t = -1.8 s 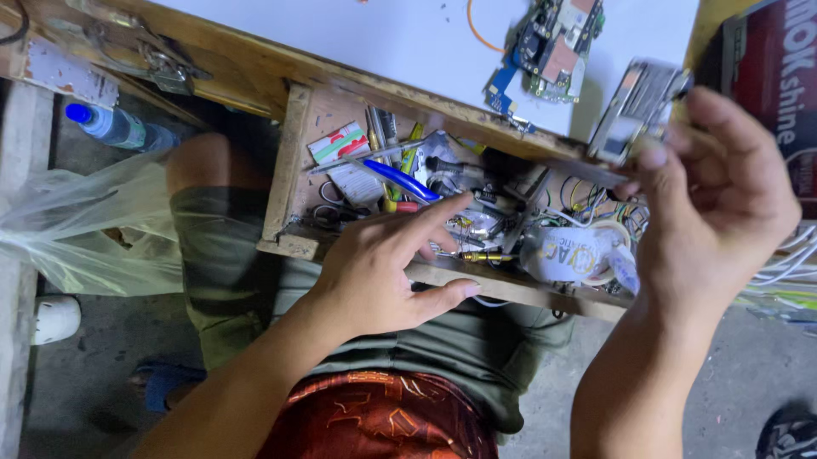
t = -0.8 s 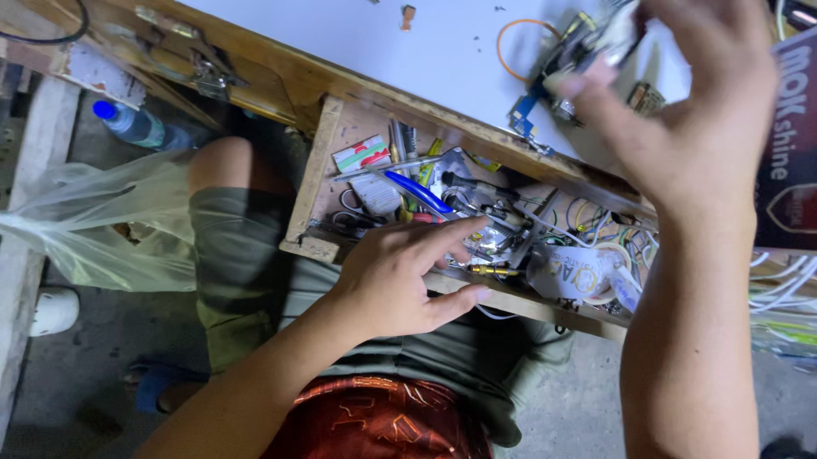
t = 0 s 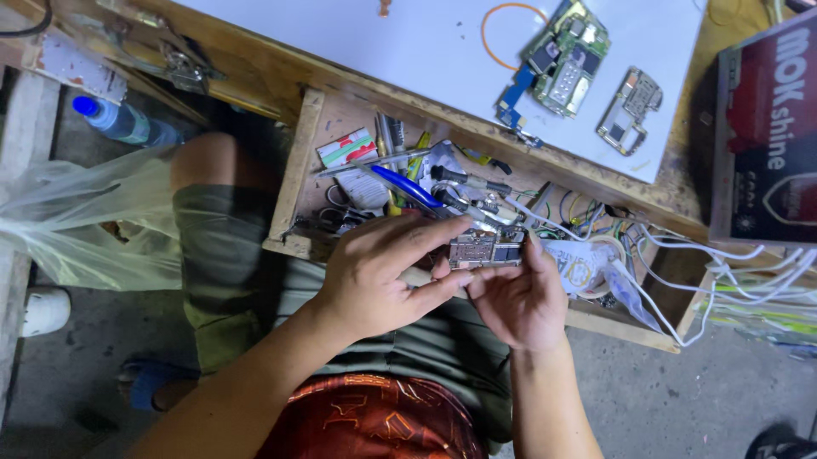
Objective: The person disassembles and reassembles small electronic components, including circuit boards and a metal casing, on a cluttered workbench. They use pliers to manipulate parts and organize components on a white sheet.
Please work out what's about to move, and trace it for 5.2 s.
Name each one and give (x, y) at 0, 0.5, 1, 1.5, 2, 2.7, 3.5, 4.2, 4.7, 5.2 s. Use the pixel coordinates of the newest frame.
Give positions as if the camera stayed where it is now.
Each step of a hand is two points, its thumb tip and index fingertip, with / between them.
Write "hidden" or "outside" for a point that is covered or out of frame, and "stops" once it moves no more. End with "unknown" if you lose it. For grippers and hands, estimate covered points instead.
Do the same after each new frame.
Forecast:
phone circuit board with copper patches: (486, 249) (486, 254) (483, 249) (481, 250) (478, 249) (476, 254) (475, 256) (475, 253) (478, 260) (465, 234)
left hand: (465, 273)/(466, 213) (462, 276)/(468, 213) (459, 272)/(467, 207) (463, 270)/(466, 202) (455, 261)/(464, 199) (453, 259)/(464, 199) (454, 260)/(463, 199) (452, 258)/(463, 194) (450, 258)/(460, 203) (460, 270)/(448, 197)
right hand: (538, 242)/(484, 247) (540, 251)/(478, 241) (536, 256)/(481, 243) (532, 259)/(483, 244) (529, 258)/(486, 253) (529, 261)/(490, 250) (530, 264)/(515, 284) (529, 260)/(489, 252) (538, 278)/(485, 233) (488, 258)/(462, 223)

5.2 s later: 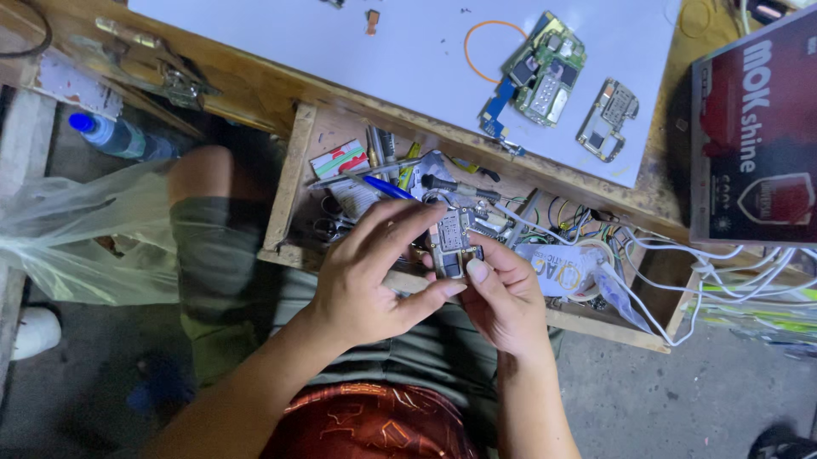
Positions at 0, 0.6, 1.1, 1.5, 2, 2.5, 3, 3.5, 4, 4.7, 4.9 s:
phone circuit board with copper patches: (454, 242) (480, 231) (625, 112) (610, 125) stops
green circuit board with pink pad: (548, 71) (548, 71) (557, 72) (564, 72) (574, 72) (458, 241) (438, 230) (441, 233) (440, 234) (437, 237) (429, 241)
left hand: (449, 278)/(434, 208) (487, 278)/(519, 183) (594, 151)/(654, 68) (606, 154)/(686, 20) (575, 126)/(624, 21) (463, 286)/(512, 189) (430, 273)/(442, 183) (431, 278)/(447, 185) (429, 278)/(447, 185) (437, 284)/(432, 196) (445, 278)/(412, 205)
right hand: (477, 265)/(451, 232) (499, 274)/(475, 229) (466, 274)/(450, 241) (461, 274)/(446, 241) (461, 270)/(444, 239) (482, 256)/(486, 219) (448, 256)/(468, 206) (451, 256)/(471, 207) (450, 258)/(471, 207) (449, 262)/(471, 211) (443, 264)/(446, 232)

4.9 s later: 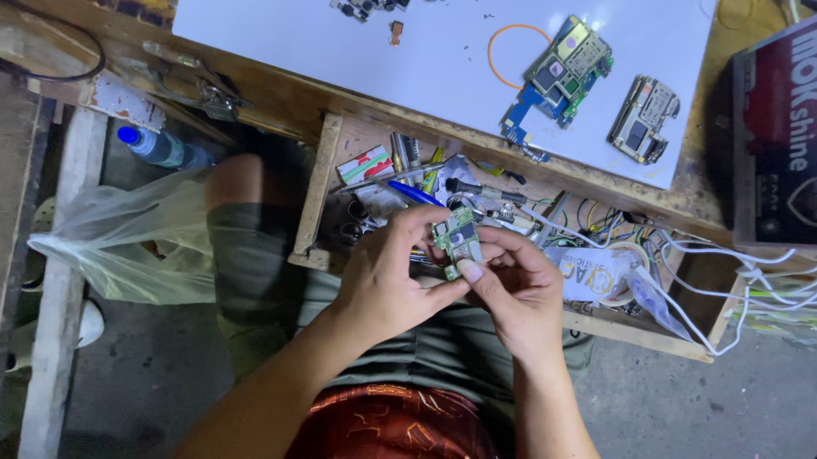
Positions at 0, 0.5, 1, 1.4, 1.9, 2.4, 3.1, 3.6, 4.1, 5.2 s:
green circuit board with pink pad: (458, 242) (493, 260) (506, 266) (508, 270) (502, 271) (501, 267) (531, 266) (531, 271) (538, 262) (519, 266)
left hand: (475, 280)/(442, 206) (480, 290)/(492, 230) (490, 288)/(500, 234) (490, 289)/(499, 238) (480, 294)/(490, 240) (482, 267)/(478, 255) (513, 270)/(527, 230) (529, 258)/(521, 246) (528, 235)/(515, 227) (503, 247)/(504, 233)
right hand: (473, 266)/(476, 233) (513, 271)/(518, 250) (505, 294)/(539, 255) (505, 295)/(537, 258) (498, 296)/(529, 257) (489, 287)/(526, 258) (548, 289)/(536, 251) (559, 286)/(534, 250) (573, 264)/(542, 244) (556, 265)/(512, 246)

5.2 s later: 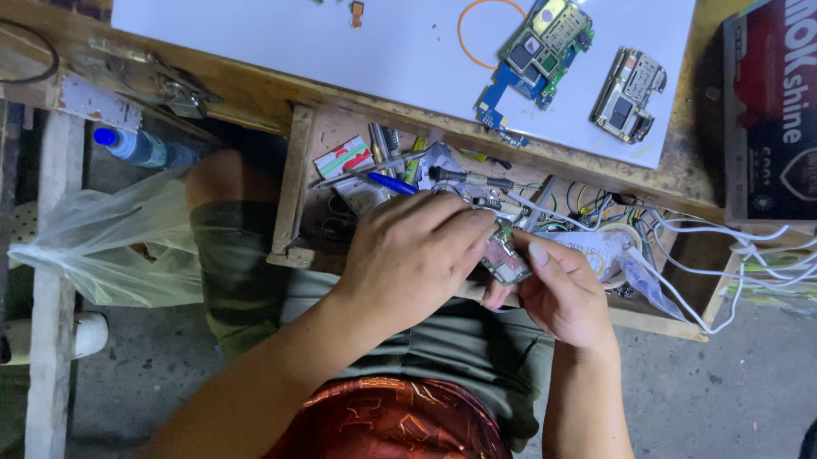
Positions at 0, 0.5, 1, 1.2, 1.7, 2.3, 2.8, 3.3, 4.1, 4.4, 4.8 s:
green circuit board with pink pad: (503, 256) (495, 253) (499, 252) (476, 261) (473, 261) (470, 245) (471, 245) (469, 244) (477, 254) (492, 259) (538, 207)
left hand: (483, 239)/(484, 224) (467, 238)/(473, 216) (318, 27)/outside (462, 217)/(448, 174) (455, 271)/(466, 220) (452, 262)/(460, 206) (452, 261)/(460, 208) (452, 263)/(461, 206) (459, 262)/(449, 243) (498, 292)/(523, 221) (516, 295)/(562, 238)
right hand: (541, 254)/(498, 236) (496, 265)/(491, 238) (492, 268)/(517, 247) (479, 269)/(500, 264) (471, 272)/(496, 262) (466, 269)/(498, 227) (465, 268)/(500, 226) (466, 269)/(499, 226) (489, 268)/(517, 222) (509, 260)/(520, 224) (523, 255)/(541, 221)

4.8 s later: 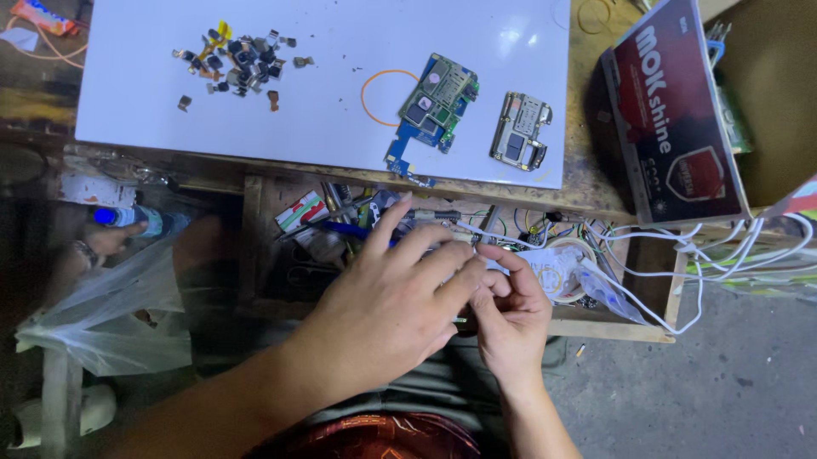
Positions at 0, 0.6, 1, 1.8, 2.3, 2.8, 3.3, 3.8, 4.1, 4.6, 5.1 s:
green circuit board with pink pad: (477, 239) (529, 139) stops
green circuit board with round sticker: (439, 97) (447, 93) (452, 90) (433, 104) (422, 263) (429, 259) (428, 264) (430, 264) (437, 270) (445, 276) (447, 276)
left hand: (450, 329)/(476, 272) (526, 167)/(561, 115) (469, 121)/(478, 56) (442, 178)/(415, 50) (414, 296)/(423, 230) (413, 291)/(416, 234) (412, 290)/(413, 236) (410, 289)/(411, 239) (416, 294)/(413, 241) (429, 294)/(418, 241) (434, 297)/(421, 241)
right hand: (471, 286)/(484, 251) (477, 298)/(478, 265) (463, 303)/(464, 279) (461, 295)/(460, 275) (460, 263)/(452, 242) (462, 261)/(456, 235) (472, 259)/(459, 239) (473, 263)/(460, 241) (465, 269)/(461, 243) (469, 273)/(467, 247) (472, 271)/(468, 249)

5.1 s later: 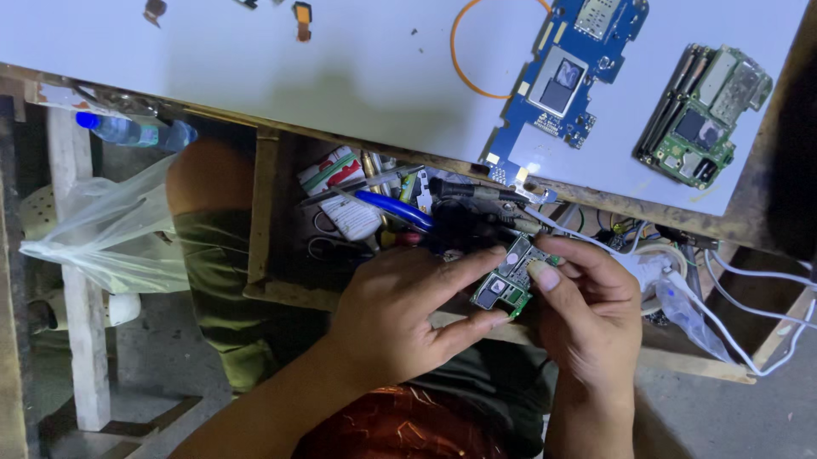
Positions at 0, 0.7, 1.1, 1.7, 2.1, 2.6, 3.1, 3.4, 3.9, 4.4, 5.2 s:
green circuit board with round sticker: (513, 275) (519, 288) (517, 289) (506, 294) (509, 291) (511, 294) (510, 296) (510, 295) (511, 295) (507, 299) outside
left hand: (502, 322)/(502, 249) (501, 323)/(503, 255) (498, 326)/(498, 254) (486, 301)/(474, 285) (495, 314)/(479, 274) (494, 315)/(474, 280) (495, 314)/(475, 277) (494, 314)/(477, 273) (494, 314)/(479, 280) (476, 299)/(475, 276) (641, 205)/(731, 145)
right hand: (547, 275)/(549, 245) (575, 273)/(559, 234) (576, 273)/(557, 231) (563, 260)/(550, 262) (569, 253)/(560, 270) (570, 255)/(562, 273) (570, 257)/(561, 274) (572, 255)/(562, 272) (574, 255)/(564, 271) (563, 257)/(545, 264) (567, 258)/(537, 241)

